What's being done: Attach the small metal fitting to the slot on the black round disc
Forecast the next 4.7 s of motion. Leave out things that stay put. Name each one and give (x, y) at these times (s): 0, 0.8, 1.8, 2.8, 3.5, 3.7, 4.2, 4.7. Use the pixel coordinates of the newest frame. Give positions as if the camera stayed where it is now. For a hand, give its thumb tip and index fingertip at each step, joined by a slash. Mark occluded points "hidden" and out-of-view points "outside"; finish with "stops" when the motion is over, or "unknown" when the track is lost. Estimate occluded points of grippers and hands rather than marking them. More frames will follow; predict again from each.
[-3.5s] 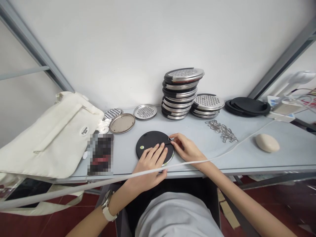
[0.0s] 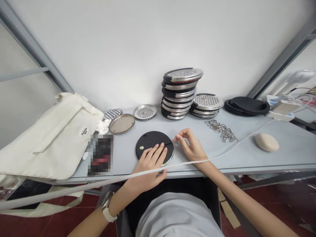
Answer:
small metal clip fitting: (176, 142) (170, 140) (171, 139) (173, 137) (174, 137) (170, 139) stops
right hand: (178, 136)/(179, 138) (174, 140)/(173, 140) (173, 142)/(167, 139) (175, 139)/(173, 137) (174, 139)/(171, 136) (174, 140)/(169, 138) (173, 143)/(167, 139) (172, 143)/(168, 139)

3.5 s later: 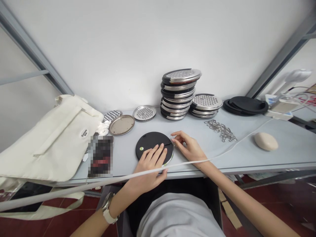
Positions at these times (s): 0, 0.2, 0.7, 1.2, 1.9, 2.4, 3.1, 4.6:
right hand: (173, 140)/(171, 136) (173, 141)/(169, 139) (173, 143)/(167, 140) (172, 144)/(168, 140) (173, 141)/(168, 139) (172, 144)/(168, 140) (172, 144)/(168, 140) (176, 137)/(177, 139)

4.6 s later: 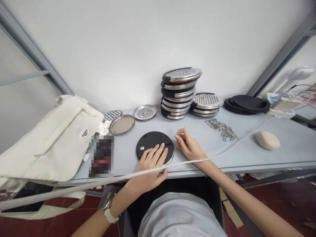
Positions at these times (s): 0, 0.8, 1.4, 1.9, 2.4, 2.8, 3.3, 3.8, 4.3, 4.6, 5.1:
right hand: (177, 137)/(178, 139) (173, 139)/(173, 143) (174, 139)/(174, 142) (173, 141)/(168, 139) (173, 142)/(168, 140) (173, 143)/(169, 140) (173, 142)/(170, 142) (175, 140)/(175, 142) (173, 140)/(175, 143) (176, 138)/(177, 142) (174, 139)/(173, 141)

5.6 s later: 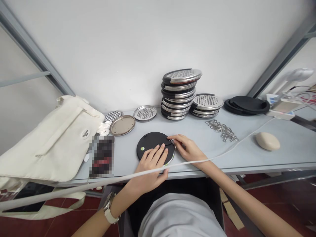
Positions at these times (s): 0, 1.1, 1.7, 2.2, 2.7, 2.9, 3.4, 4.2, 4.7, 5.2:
right hand: (174, 141)/(168, 139) (172, 139)/(168, 141) (173, 143)/(168, 141) (172, 143)/(168, 142) (173, 144)/(169, 142) (173, 144)/(168, 141) (173, 144)/(167, 142) (173, 144)/(168, 143) (173, 143)/(168, 142) (174, 139)/(175, 142)

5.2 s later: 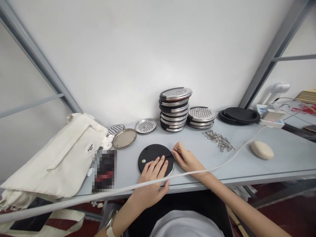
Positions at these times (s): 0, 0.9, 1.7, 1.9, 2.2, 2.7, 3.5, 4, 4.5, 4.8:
small metal clip fitting: (175, 150) (186, 163) (179, 152) (176, 153) (171, 154) (173, 153) (174, 154) (172, 153) (174, 156) (173, 151)
right hand: (173, 151)/(174, 153) (184, 156)/(192, 157) (179, 150)/(181, 153) (175, 151)/(180, 154) (172, 153)/(175, 156) (174, 153)/(169, 152) (173, 153)/(173, 150) (173, 152)/(172, 152) (174, 151)/(173, 153) (173, 152)/(171, 148)

